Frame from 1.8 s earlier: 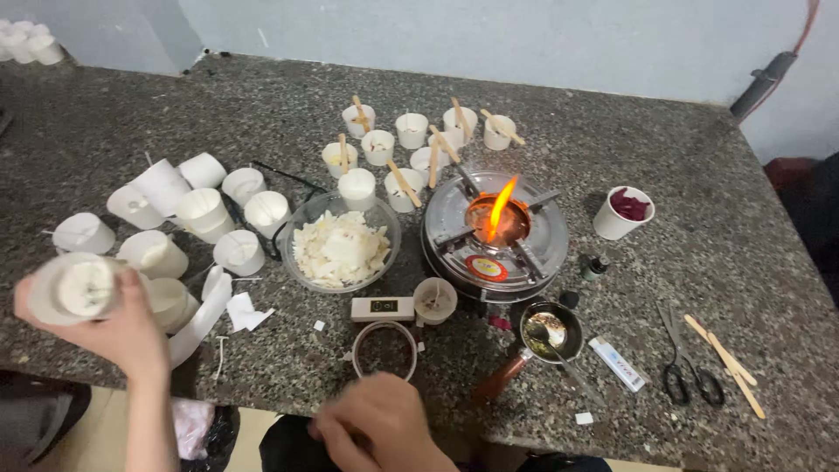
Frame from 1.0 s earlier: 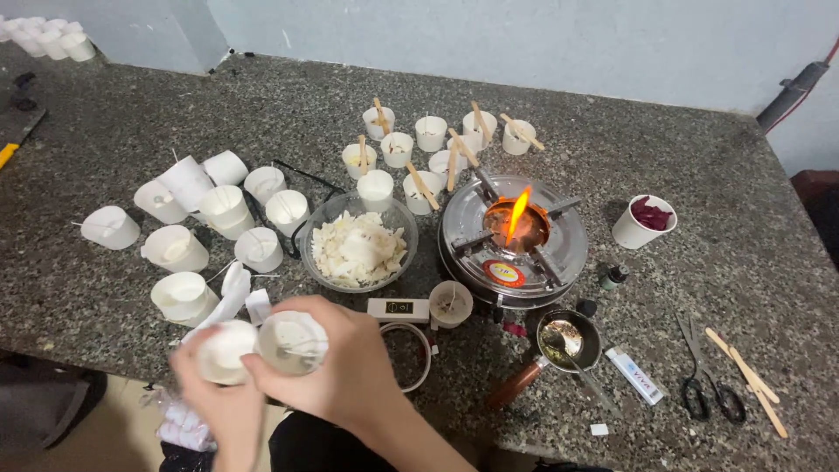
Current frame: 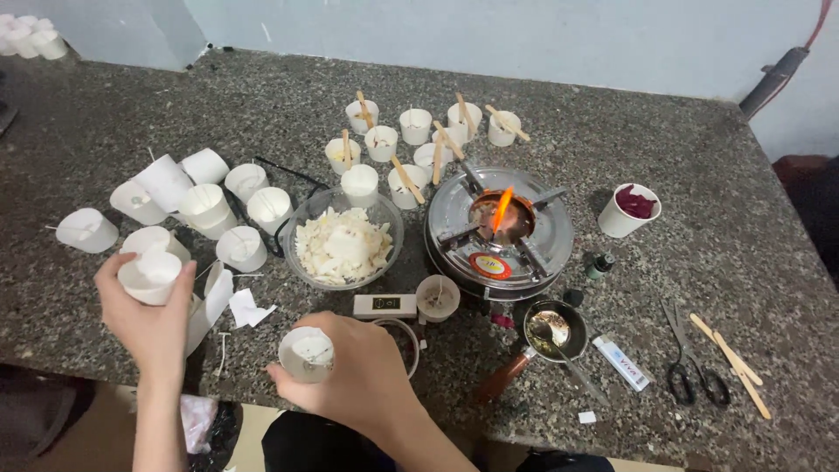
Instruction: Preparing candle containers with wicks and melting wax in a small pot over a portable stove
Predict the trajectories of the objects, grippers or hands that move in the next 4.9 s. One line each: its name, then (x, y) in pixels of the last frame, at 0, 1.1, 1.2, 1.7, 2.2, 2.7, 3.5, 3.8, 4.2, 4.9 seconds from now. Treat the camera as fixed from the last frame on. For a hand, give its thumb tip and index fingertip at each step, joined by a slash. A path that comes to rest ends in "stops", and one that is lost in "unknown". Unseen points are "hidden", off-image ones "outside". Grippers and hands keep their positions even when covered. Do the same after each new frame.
translucent plastic cup with wick: (307, 354) (445, 367) (447, 370) (459, 371) stops
white paper cup: (151, 277) (169, 289) stops
wooden craft stick: (742, 375) (742, 375) (742, 375) (742, 375) (742, 375) (742, 375) (742, 375) (742, 375) (742, 375) (734, 346)
left hand: (188, 266)/(130, 256) (428, 418)/(410, 352) (453, 410)/(429, 343) (468, 394)/(442, 344) (475, 405)/(448, 342) (361, 360)/(362, 348) (377, 357)/(379, 327) (461, 398)/(439, 341) (470, 400)/(449, 339) (458, 396)/(437, 340)
right hand: (278, 370)/(301, 343) (416, 393)/(446, 318) (423, 397)/(449, 319) (448, 406)/(479, 352) (489, 391)/(508, 387) (398, 388)/(420, 362) (611, 457)/(592, 455) (491, 409)/(498, 372) (511, 404)/(518, 375) (754, 387)/(760, 384)

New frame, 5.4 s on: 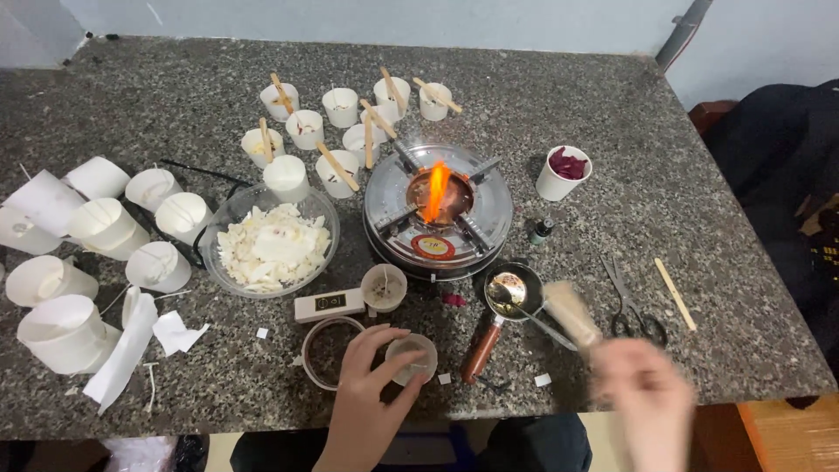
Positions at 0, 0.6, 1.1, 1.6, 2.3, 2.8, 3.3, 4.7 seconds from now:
translucent plastic cup with wick: (412, 358) (412, 358) (412, 358) (412, 358) (432, 349) hidden hidden (422, 353)
wooden craft stick: (574, 317) (403, 350) (406, 349) (390, 340) (421, 347) stops
small steel pot with wooden handle: (513, 291) (513, 291) (513, 291) (513, 291) (513, 291) (516, 304) hidden (461, 318)
metal spoon: (537, 321) (537, 321) (537, 321) (537, 321) (537, 321) (537, 321) hidden (432, 329)
left hand: (424, 372)/(426, 354) (416, 367)/(418, 359) (415, 366)/(412, 349) (416, 386)/(374, 337) (445, 388)/(412, 345) (508, 346)/(507, 335) (603, 336)/(594, 328) (413, 334)/(426, 322)
right hand: (600, 356)/(595, 359) (436, 362)/(431, 381) (439, 362)/(433, 383) (419, 365)/(424, 374) (471, 341)/(480, 360) (502, 360)/(503, 396) (509, 395)/(533, 423) (497, 394)/(498, 377)

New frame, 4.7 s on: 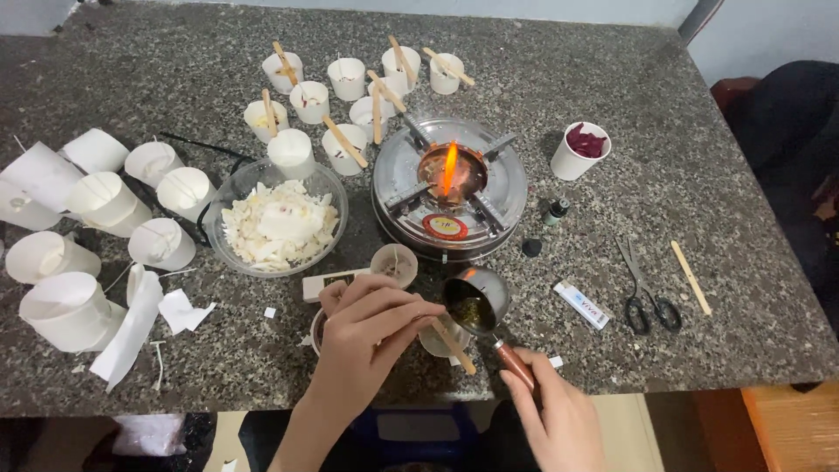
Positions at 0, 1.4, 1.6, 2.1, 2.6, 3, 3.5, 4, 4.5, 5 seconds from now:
translucent plastic cup with wick: (443, 337) (443, 337) (443, 337) (443, 337) (443, 337) (443, 337) (443, 337) (443, 337) (445, 331) (454, 317)
wooden craft stick: (451, 342) (451, 342) (451, 342) (451, 342) (451, 342) (451, 342) (451, 342) (451, 342) (451, 342) (460, 322)
small steel pot with wooden handle: (475, 300) (474, 301) (475, 300) (476, 300) (514, 289) (524, 271) stops
metal spoon: (450, 312) (437, 316) (438, 316) (445, 321) (510, 298) (523, 288) (522, 295) stops
left hand: (429, 317)/(441, 305) (408, 332)/(424, 324) (407, 334)/(425, 326) (422, 330)/(435, 322) (531, 336)/(529, 325) (510, 315)/(519, 317) (487, 324)/(496, 304) (451, 337)/(460, 318) (452, 374)/(414, 354) (454, 351)/(421, 315)
right hand: (509, 377)/(509, 359) (511, 382)/(516, 360) (514, 380)/(516, 359) (511, 380)/(513, 361) (544, 350)/(533, 358) (548, 323)/(534, 331) (520, 332)/(546, 307) (533, 339)/(550, 321) (553, 342)/(579, 314) (590, 138)/(595, 134)

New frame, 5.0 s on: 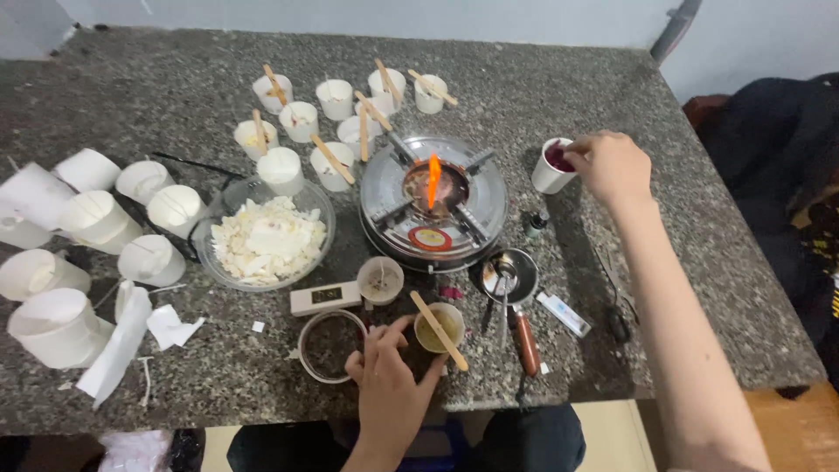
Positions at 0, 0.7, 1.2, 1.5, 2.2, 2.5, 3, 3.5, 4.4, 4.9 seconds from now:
black-handled scissors: (613, 300) (613, 300) (613, 300) (613, 300) (613, 300) (613, 300) (613, 300) (620, 297) (643, 335) (685, 373)
dark red flower petal: hidden (577, 150) (597, 159) (473, 357) (451, 388) (412, 365) (407, 345) (409, 345) (414, 340) (413, 335)
left hand: (441, 363)/(408, 327) (444, 357)/(407, 322) (421, 372)/(399, 354) (453, 396)/(441, 345) (439, 390)/(439, 386) (400, 368)/(399, 365) (394, 352)/(397, 344) (400, 349)/(402, 342) (407, 341)/(410, 344) (407, 336)/(406, 339)
right hand: (567, 154)/(572, 151) (575, 154)/(583, 147) (608, 165)/(602, 157) (484, 359)/(474, 364) (470, 395)/(471, 391) (683, 328)/(672, 324) (696, 310)/(703, 306) (630, 317)/(642, 311) (636, 357)/(665, 365) (640, 382)/(648, 392)

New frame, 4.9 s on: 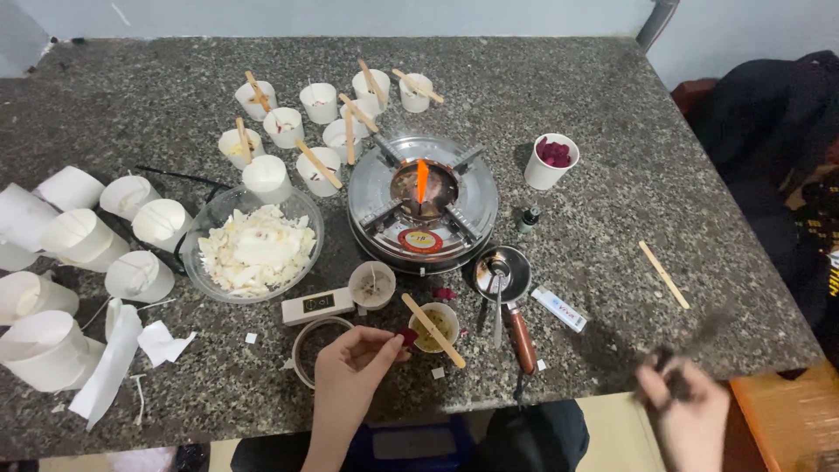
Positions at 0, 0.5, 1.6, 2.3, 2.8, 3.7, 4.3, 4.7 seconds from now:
black-handled scissors: (682, 361) (441, 406) (441, 403) (440, 400) (439, 397) (437, 396) (445, 389) (457, 393)
dark red flower petal: (406, 337) (415, 340) (419, 342) (422, 340) (420, 334) (421, 335) (423, 333) (431, 337)
left hand: (400, 338)/(400, 341) (408, 342)/(407, 349) (415, 344)/(415, 353) (419, 344)/(418, 351) (417, 339)/(418, 342) (418, 341)/(423, 343) (419, 339)/(423, 337) (430, 344)/(422, 341)
right hand: (637, 371)/(646, 381) (421, 420)/(438, 461) (418, 406)/(442, 451) (418, 413)/(444, 454) (417, 409)/(449, 446) (411, 406)/(450, 443) (428, 408)/(448, 447) (438, 416)/(454, 458)

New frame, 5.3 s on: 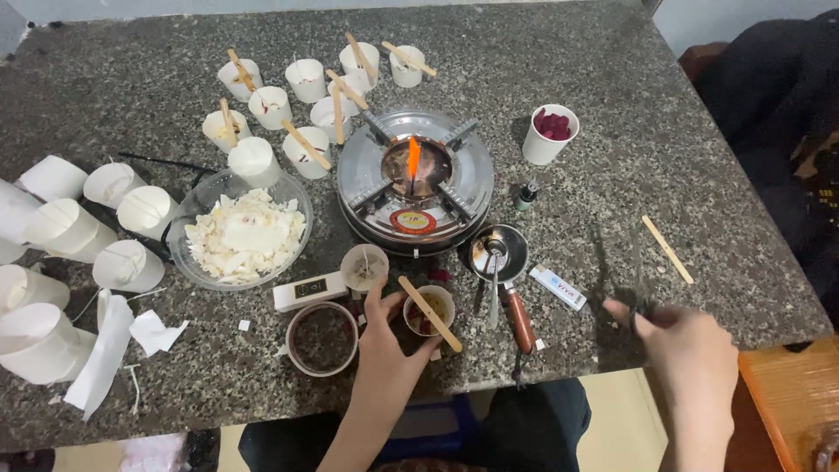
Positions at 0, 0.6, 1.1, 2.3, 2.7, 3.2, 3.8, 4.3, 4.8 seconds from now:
translucent plastic cup with wick: (429, 309) (389, 308) (207, 173) (189, 90) stops
wooden craft stick: (430, 313) (390, 310) (204, 171) (187, 81) (192, 86) stops
black-handled scissors: (641, 302) (614, 273) stops
wooden craft stick: (361, 56) (361, 56) (361, 56) (361, 56) (361, 56) hidden hidden hidden (277, 43)
left hand: (442, 337)/(387, 275) (405, 341)/(337, 271) (240, 209)/(145, 148) (204, 107)/(137, 78) (161, 92)/(119, 81) (334, 76)/(355, 53) (344, 58)/(364, 58) (341, 42)/(350, 38) (329, 102)/(344, 96)
right hand: (605, 301)/(636, 330) (617, 292)/(639, 288) (609, 335)/(610, 333) (603, 340)/(618, 335) (599, 345)/(614, 339) (605, 344)/(614, 343) (604, 343)/(617, 338) (606, 338)/(617, 336) (608, 335)/(618, 333)

